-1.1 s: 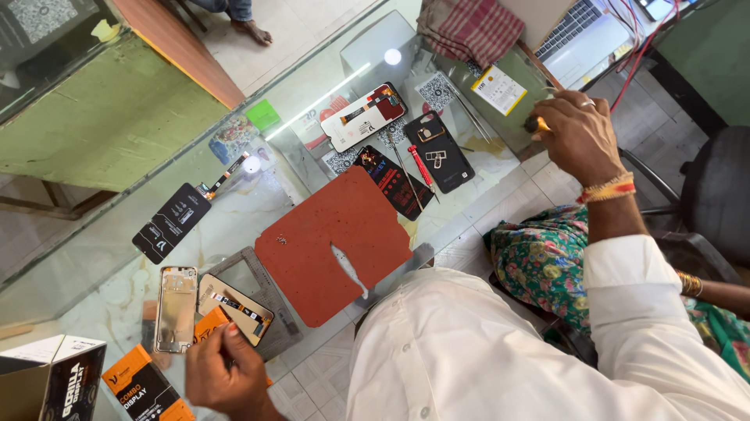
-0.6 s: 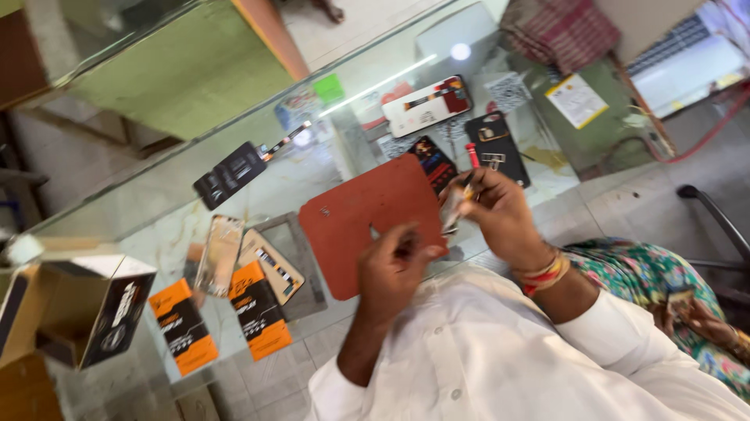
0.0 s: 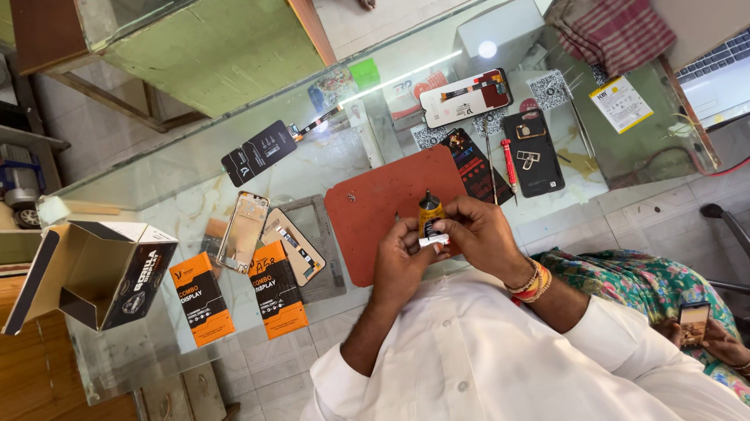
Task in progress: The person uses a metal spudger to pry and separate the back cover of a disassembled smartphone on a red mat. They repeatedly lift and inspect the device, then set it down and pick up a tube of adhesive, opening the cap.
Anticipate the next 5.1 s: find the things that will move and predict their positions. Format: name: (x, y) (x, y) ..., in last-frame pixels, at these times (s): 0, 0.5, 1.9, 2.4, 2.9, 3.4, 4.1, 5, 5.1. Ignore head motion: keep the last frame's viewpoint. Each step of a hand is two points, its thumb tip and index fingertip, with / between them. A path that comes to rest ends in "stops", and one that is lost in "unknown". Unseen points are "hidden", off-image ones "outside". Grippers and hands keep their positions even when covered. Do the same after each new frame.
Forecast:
yellow adhesive tube with black nozzle: (430, 218) (423, 217) (434, 214) (452, 209) (476, 203) (461, 213) (451, 228) (458, 219) (462, 216)
left hand: (434, 243)/(430, 226) (420, 234)/(422, 228) (429, 231)/(430, 238) (453, 234)/(454, 233) (437, 219)/(431, 208) (429, 223)/(427, 207) (415, 232)/(415, 228) (423, 227)/(422, 225) (428, 226)/(427, 224)
right hand: (438, 224)/(438, 222) (437, 240)/(437, 230) (445, 235)/(453, 218) (462, 223)/(465, 220) (479, 213)/(474, 198) (467, 214)/(466, 202) (465, 220)/(460, 215) (481, 207)/(467, 204) (481, 203)/(470, 202)

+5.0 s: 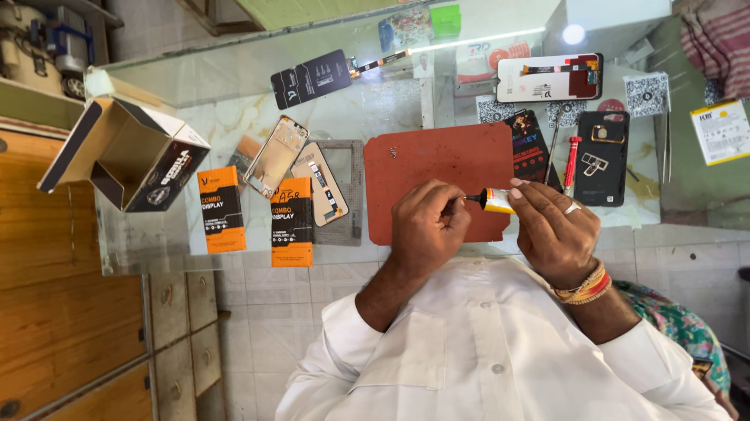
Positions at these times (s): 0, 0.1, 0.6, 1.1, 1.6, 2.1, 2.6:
yellow adhesive tube with black nozzle: (498, 201) (504, 200) (515, 201) (520, 197) (534, 196) (554, 193) (570, 195)
left hand: (458, 200)/(458, 198) (463, 201)/(463, 198) (474, 205)/(470, 204) (444, 194)/(442, 195) (408, 187)/(416, 184) (389, 218)/(384, 226) (391, 193)/(386, 185)
right hand: (527, 196)/(515, 189) (529, 192)/(518, 187) (531, 193)/(528, 187) (530, 199)/(529, 188) (542, 197)/(531, 189) (564, 194)/(552, 185) (578, 199)/(567, 190)

